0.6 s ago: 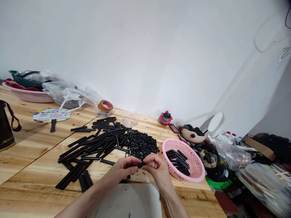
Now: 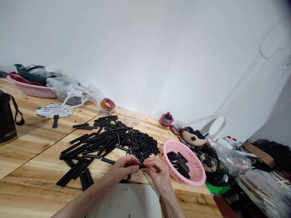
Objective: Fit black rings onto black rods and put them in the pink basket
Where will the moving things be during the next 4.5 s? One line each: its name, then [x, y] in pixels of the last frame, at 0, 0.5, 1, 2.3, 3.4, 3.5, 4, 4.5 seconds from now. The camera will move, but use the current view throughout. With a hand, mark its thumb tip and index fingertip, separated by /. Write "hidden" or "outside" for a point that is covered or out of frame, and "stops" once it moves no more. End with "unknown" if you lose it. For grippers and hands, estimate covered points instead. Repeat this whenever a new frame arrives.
black rod: [137, 166] [137, 167] [136, 168] [136, 169] [133, 172] [133, 171] [130, 172] [135, 165]
left hand: [140, 167]/[139, 166] [140, 167]/[139, 167] [139, 168]/[138, 170] [138, 168]/[137, 170] [137, 167]/[136, 167] [137, 165]/[135, 166] [135, 167]/[133, 168] [140, 167]/[137, 163]
right hand: [143, 169]/[145, 168] [144, 168]/[144, 169] [143, 171]/[142, 171] [142, 172]/[143, 172] [145, 169]/[141, 166] [144, 168]/[140, 163] [141, 171]/[137, 165] [148, 162]/[145, 158]

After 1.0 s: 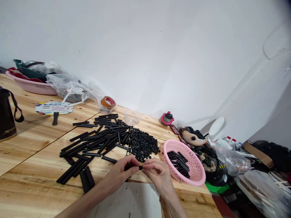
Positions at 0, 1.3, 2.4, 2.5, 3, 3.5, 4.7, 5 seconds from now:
black rod: [136, 167] [137, 168] [134, 171] [134, 170] [131, 171] [135, 164] [149, 181] [146, 182]
left hand: [140, 167]/[139, 168] [139, 167]/[137, 169] [138, 166]/[137, 166] [137, 164]/[136, 164] [136, 166]/[133, 167] [141, 166]/[138, 162] [143, 191]/[143, 193] [142, 191]/[141, 192]
right hand: [143, 170]/[143, 170] [143, 171]/[144, 171] [145, 168]/[141, 165] [145, 167]/[141, 162] [142, 170]/[137, 164] [149, 161]/[146, 157] [147, 190]/[144, 188] [144, 185]/[144, 188]

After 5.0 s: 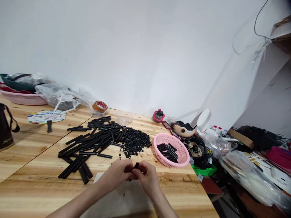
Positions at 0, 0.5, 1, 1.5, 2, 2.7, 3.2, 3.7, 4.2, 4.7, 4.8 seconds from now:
black rod: [135, 168] [158, 150] hidden hidden hidden hidden hidden hidden hidden hidden hidden
black rod: [105, 156] [105, 156] [105, 155] [126, 150] [128, 152] [129, 153] [128, 153] [127, 154] [128, 155] [123, 153] [122, 156]
small black ring: hidden hidden [128, 158] [130, 151] [135, 149] hidden hidden hidden hidden hidden hidden
left hand: [132, 176]/[131, 177] [114, 164]/[116, 166] [103, 156]/[105, 156] [128, 150]/[127, 150] [126, 155]/[127, 154] [125, 155]/[127, 155] [124, 154]/[127, 154] [123, 154]/[126, 154] [124, 156]/[126, 157] [125, 150]/[125, 151] [126, 152]/[126, 152]
right hand: [134, 171]/[134, 173] [158, 149]/[156, 147] [132, 160]/[128, 158] [134, 154]/[130, 152] [135, 150]/[135, 147] [136, 152]/[133, 150] [135, 153]/[133, 151] [134, 154]/[134, 152] [134, 155]/[131, 153] [127, 159]/[128, 156] [127, 162]/[128, 157]

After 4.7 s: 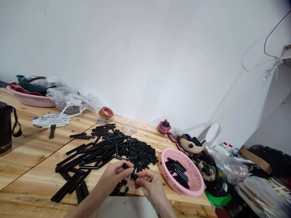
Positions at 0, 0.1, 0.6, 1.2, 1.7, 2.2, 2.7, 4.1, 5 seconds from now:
black rod: [130, 172] [130, 176] [140, 185] [136, 202] [135, 192] [134, 206] [141, 195] hidden hidden
left hand: [133, 169]/[133, 169] [135, 172]/[134, 171] [139, 195]/[143, 200] [136, 203]/[139, 206] [140, 181]/[138, 190] [131, 215]/[139, 215] [136, 206]/[139, 209] unknown
right hand: [136, 181]/[136, 177] [135, 185]/[137, 177] [133, 206]/[134, 182] [137, 204]/[130, 200] [141, 213]/[138, 196] [134, 211]/[131, 207] [138, 203]/[133, 203] [131, 187]/[124, 187] [135, 184]/[135, 183]

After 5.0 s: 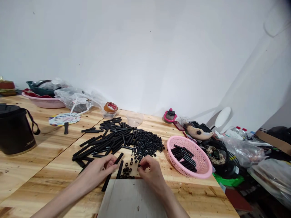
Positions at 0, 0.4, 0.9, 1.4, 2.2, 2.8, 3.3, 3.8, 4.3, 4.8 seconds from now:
black rod: [116, 162] [141, 160] [140, 164] [139, 163] [139, 162] [139, 165] [138, 163] [138, 163] [137, 164] [135, 164]
small black ring: [139, 165] [148, 157] hidden hidden hidden hidden hidden hidden hidden hidden
left hand: [119, 165]/[117, 166] [142, 165]/[144, 160] [138, 165]/[143, 164] [137, 162]/[141, 166] [135, 161]/[141, 163] [134, 163]/[139, 166] [133, 162]/[139, 165] [133, 164]/[139, 162] [137, 163]/[140, 165] [134, 165]/[140, 162]
right hand: [142, 169]/[141, 168] [147, 163]/[148, 157] [145, 164]/[145, 159] [144, 164]/[144, 159] [147, 163]/[142, 161] [146, 166]/[141, 164] [147, 164]/[141, 163] [147, 162]/[141, 163] [145, 164]/[139, 164] [141, 166]/[140, 162]

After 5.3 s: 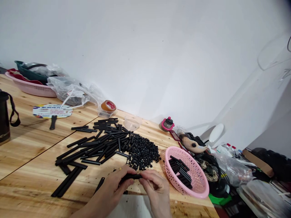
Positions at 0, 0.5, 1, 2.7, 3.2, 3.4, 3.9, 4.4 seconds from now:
black rod: [133, 177] [132, 178] [131, 180] [155, 192] [153, 196] [152, 197] [147, 195] [140, 196]
right hand: [141, 180]/[139, 176] [140, 181]/[137, 180] [138, 182]/[137, 181] [158, 194]/[156, 187] unknown

